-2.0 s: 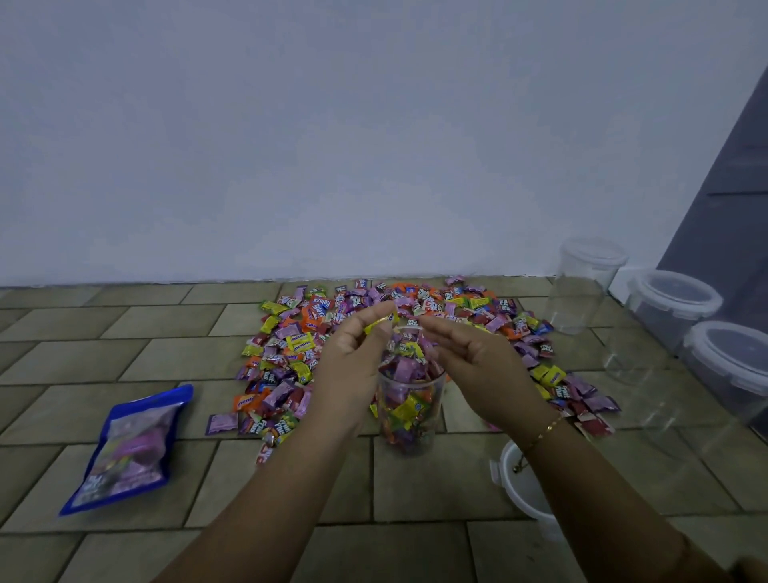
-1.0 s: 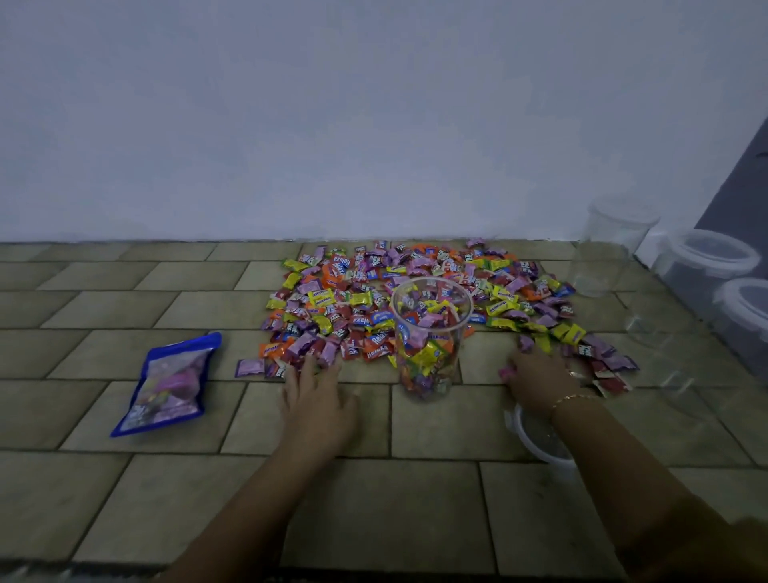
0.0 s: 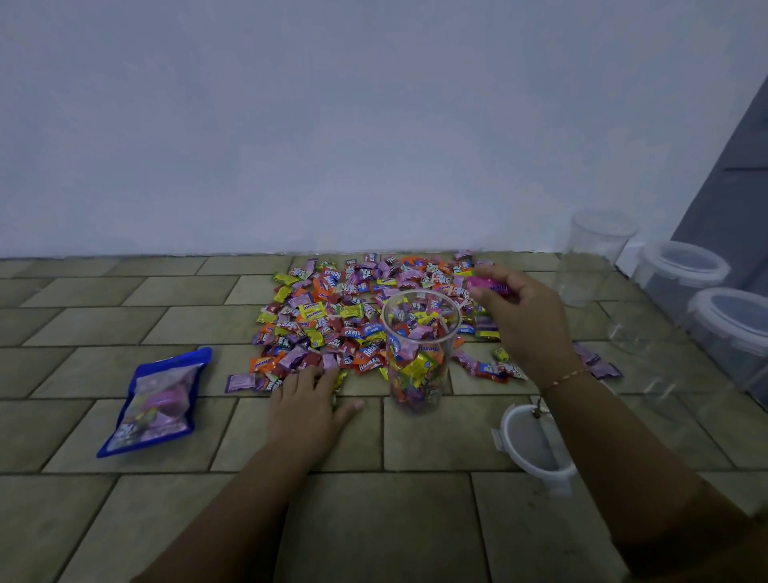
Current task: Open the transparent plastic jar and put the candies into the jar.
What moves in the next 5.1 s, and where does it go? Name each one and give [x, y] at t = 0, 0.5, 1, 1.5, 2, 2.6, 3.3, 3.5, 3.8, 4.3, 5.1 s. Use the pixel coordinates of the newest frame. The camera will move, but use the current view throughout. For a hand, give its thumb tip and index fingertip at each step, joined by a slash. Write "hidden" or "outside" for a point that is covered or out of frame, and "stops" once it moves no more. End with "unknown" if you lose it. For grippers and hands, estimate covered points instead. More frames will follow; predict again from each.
bright pink wrapped candy: [486, 286] [447, 271] [428, 311] hidden hidden hidden hidden hidden hidden hidden hidden
yellow-green wrapped candies: [340, 381] [348, 379] [346, 355] [371, 263] [416, 284] [416, 310] hidden hidden hidden hidden hidden
small green-yellow wrapped candy: hidden hidden hidden [328, 413] [328, 413] [328, 413] [327, 414] [331, 406] [347, 301] hidden hidden
purple wrapped candy: hidden hidden hidden hidden hidden [470, 361] [462, 364] [460, 372] [464, 378] [482, 293] hidden
left hand: [360, 393]/[336, 358] [356, 381]/[352, 356] [351, 361]/[350, 335] [395, 263]/[385, 230] [439, 289]/[435, 250] [375, 283]/[377, 258] [316, 422]/[317, 409] [326, 409]/[322, 403] [366, 299]/[355, 302] [365, 281]/[362, 272] [382, 375]/[383, 356]
right hand: [473, 285]/[473, 262] [434, 273]/[430, 253] [437, 286]/[427, 277] [454, 288]/[445, 276] [473, 295]/[462, 284] [479, 354]/[486, 337] [476, 363]/[463, 356] [475, 366]/[460, 358] [474, 373]/[461, 366] [476, 296]/[474, 283] [425, 295]/[414, 271]

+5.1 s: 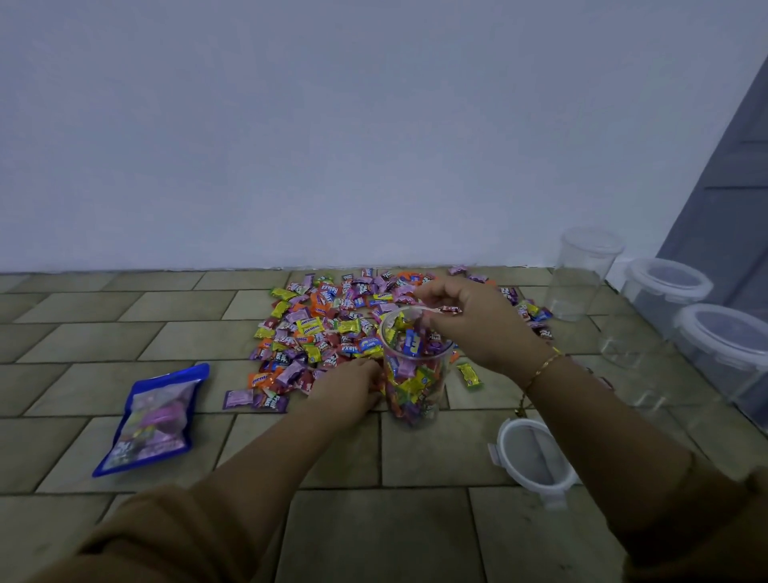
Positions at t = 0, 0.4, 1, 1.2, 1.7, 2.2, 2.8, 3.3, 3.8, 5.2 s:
transparent plastic jar: [415, 369] [415, 369] [415, 369] [415, 369] [415, 369] [415, 369] [415, 369] [415, 369] [415, 369] [350, 347]
orange wrapped candy: hidden hidden [339, 382] [334, 381] [378, 306] [389, 313] hidden hidden [417, 339] hidden
left hand: [379, 390]/[379, 372] [361, 383]/[370, 373] [333, 384]/[342, 377] [328, 379]/[336, 373] [389, 308]/[394, 297] [418, 319]/[424, 286] [383, 329]/[382, 332] [401, 325]/[376, 324] [411, 336]/[394, 321] [378, 379]/[318, 329]
right hand: [422, 313]/[410, 290] [428, 312]/[414, 290] [438, 309]/[425, 298] [439, 309]/[427, 297] [446, 311]/[436, 300] [450, 311]/[439, 290] [415, 337]/[427, 324] [413, 332]/[425, 335] [434, 313]/[418, 300] [431, 369]/[418, 356]

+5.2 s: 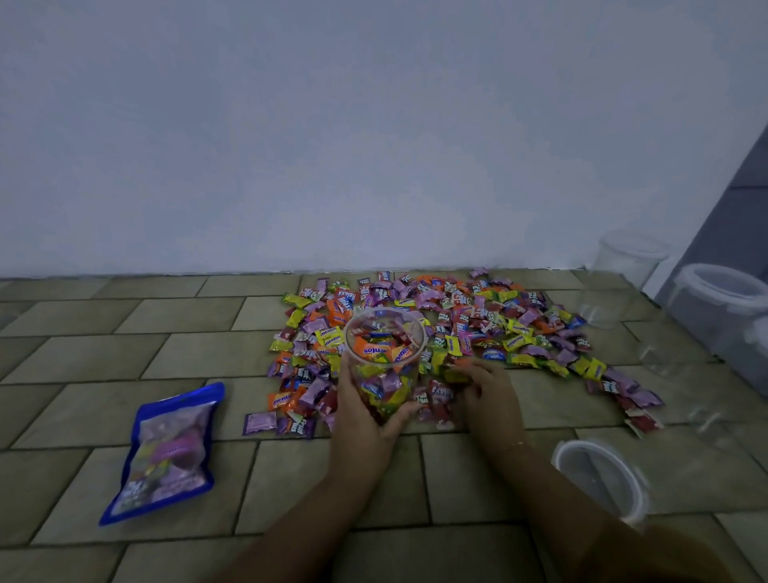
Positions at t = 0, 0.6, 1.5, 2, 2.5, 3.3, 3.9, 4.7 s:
transparent plastic jar: [385, 365] [403, 372] [400, 369] [396, 366] [388, 362] [404, 367] [400, 368] [396, 360]
purple and yellow wrapped candies: [457, 374] [439, 317] [416, 350] hidden hidden hidden hidden hidden
dark red wrapped candy: [443, 412] [443, 412] [443, 412] [441, 416] [431, 412] [448, 289] [410, 332] hidden
left hand: [423, 404]/[348, 346] [431, 415]/[368, 350] [434, 414]/[368, 348] [436, 408]/[365, 347] [424, 403]/[354, 342] [432, 413]/[385, 354] [430, 413]/[384, 357] [425, 402]/[365, 351]
right hand: [468, 385]/[453, 371] [442, 280]/[437, 262] [419, 283]/[411, 272] [432, 398]/[435, 354] [422, 420]/[426, 421] [423, 278]/[422, 271] [407, 285]/[402, 303] [440, 382]/[441, 353]

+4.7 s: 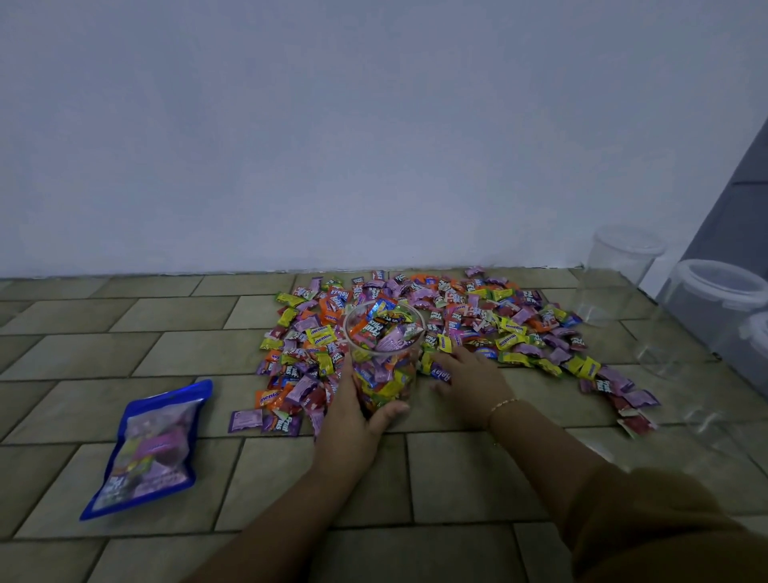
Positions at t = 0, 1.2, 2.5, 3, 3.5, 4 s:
transparent plastic jar: [384, 357] [379, 356] [383, 359] [381, 360] [385, 357] [398, 346]
blue and red wrapped candies: [440, 374] [392, 310] [392, 335] [392, 335] [392, 335] hidden
left hand: [410, 399]/[353, 349] [408, 397]/[356, 346] [408, 397]/[353, 345] [408, 396]/[360, 343] [411, 397]/[358, 344] [423, 388]/[377, 346]
right hand: [431, 380]/[432, 351] [404, 309]/[382, 290] [383, 301]/[370, 282] [370, 338]/[364, 325] [452, 284]/[419, 295] [467, 361]/[477, 331]

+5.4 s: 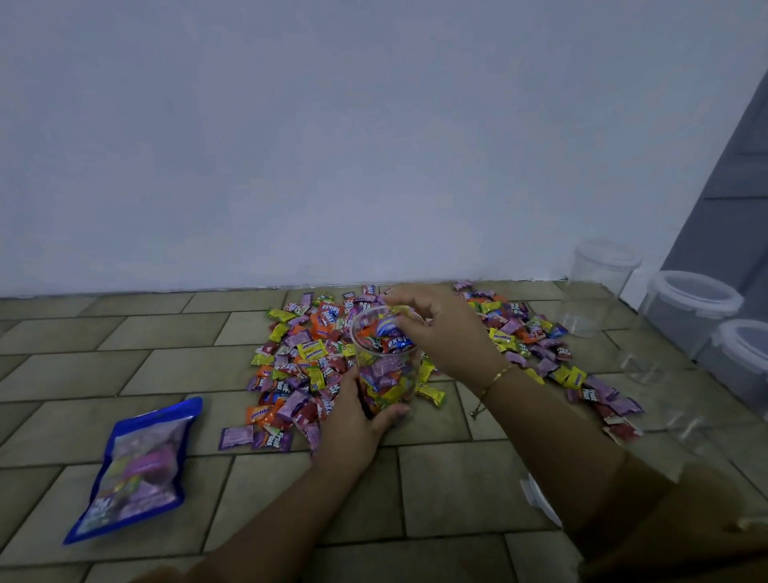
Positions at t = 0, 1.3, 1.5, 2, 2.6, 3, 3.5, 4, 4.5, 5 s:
transparent plastic jar: [386, 359] [379, 356] [378, 357] [377, 356] [375, 357] [374, 366] stops
yellow wrapped candies: [431, 394] [447, 363] [451, 315] [405, 306] [377, 311] hidden hidden hidden hidden hidden
left hand: [412, 401]/[366, 364] [404, 392]/[352, 354] [404, 391]/[354, 352] [402, 391]/[356, 352] [403, 388]/[355, 350] [403, 390]/[359, 350] [405, 388]/[359, 350] [405, 389]/[358, 351] [400, 392]/[371, 362] [408, 396]/[366, 353]
right hand: [394, 314]/[381, 295] [443, 367]/[445, 371] [441, 320]/[442, 329] [398, 313]/[393, 302] [389, 311]/[384, 286] [352, 317]/[355, 294] [339, 327]/[341, 318] [342, 341]/[351, 328] [349, 363]/[352, 307] [348, 347]/[353, 292]

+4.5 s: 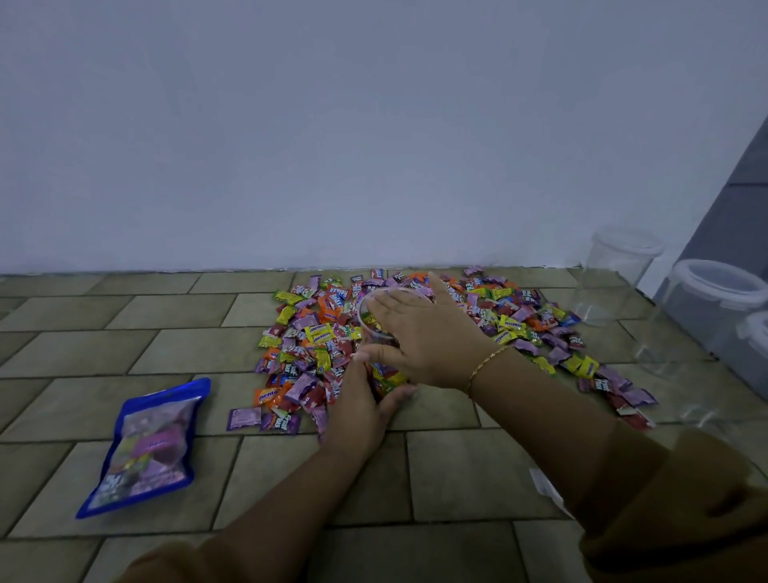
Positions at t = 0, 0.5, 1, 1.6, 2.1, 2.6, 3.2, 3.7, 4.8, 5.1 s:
transparent plastic jar: [386, 353] [386, 355] [401, 345] [421, 359] [421, 371] stops
round clip-on jar lid: [547, 488] [547, 488] [547, 488] [555, 441] [470, 435] [420, 332] [443, 317] [438, 317] [443, 317] [444, 315]
left hand: [411, 379]/[381, 347] [419, 383]/[376, 338] [427, 382]/[381, 348] [450, 401]/[392, 363] [427, 425]/[368, 352] [379, 311]/[380, 321] [393, 287]/[397, 305] [389, 293]/[393, 287] [373, 298]/[403, 299] [445, 326]/[419, 290]
right hand: [361, 348]/[363, 291] [360, 332]/[365, 275] [455, 337]/[467, 315] [503, 443]/[496, 426] [477, 413]/[454, 393] [443, 308]/[431, 303] [451, 299]/[475, 332] [450, 295]/[431, 288] [439, 353]/[433, 295] [437, 346]/[434, 301]

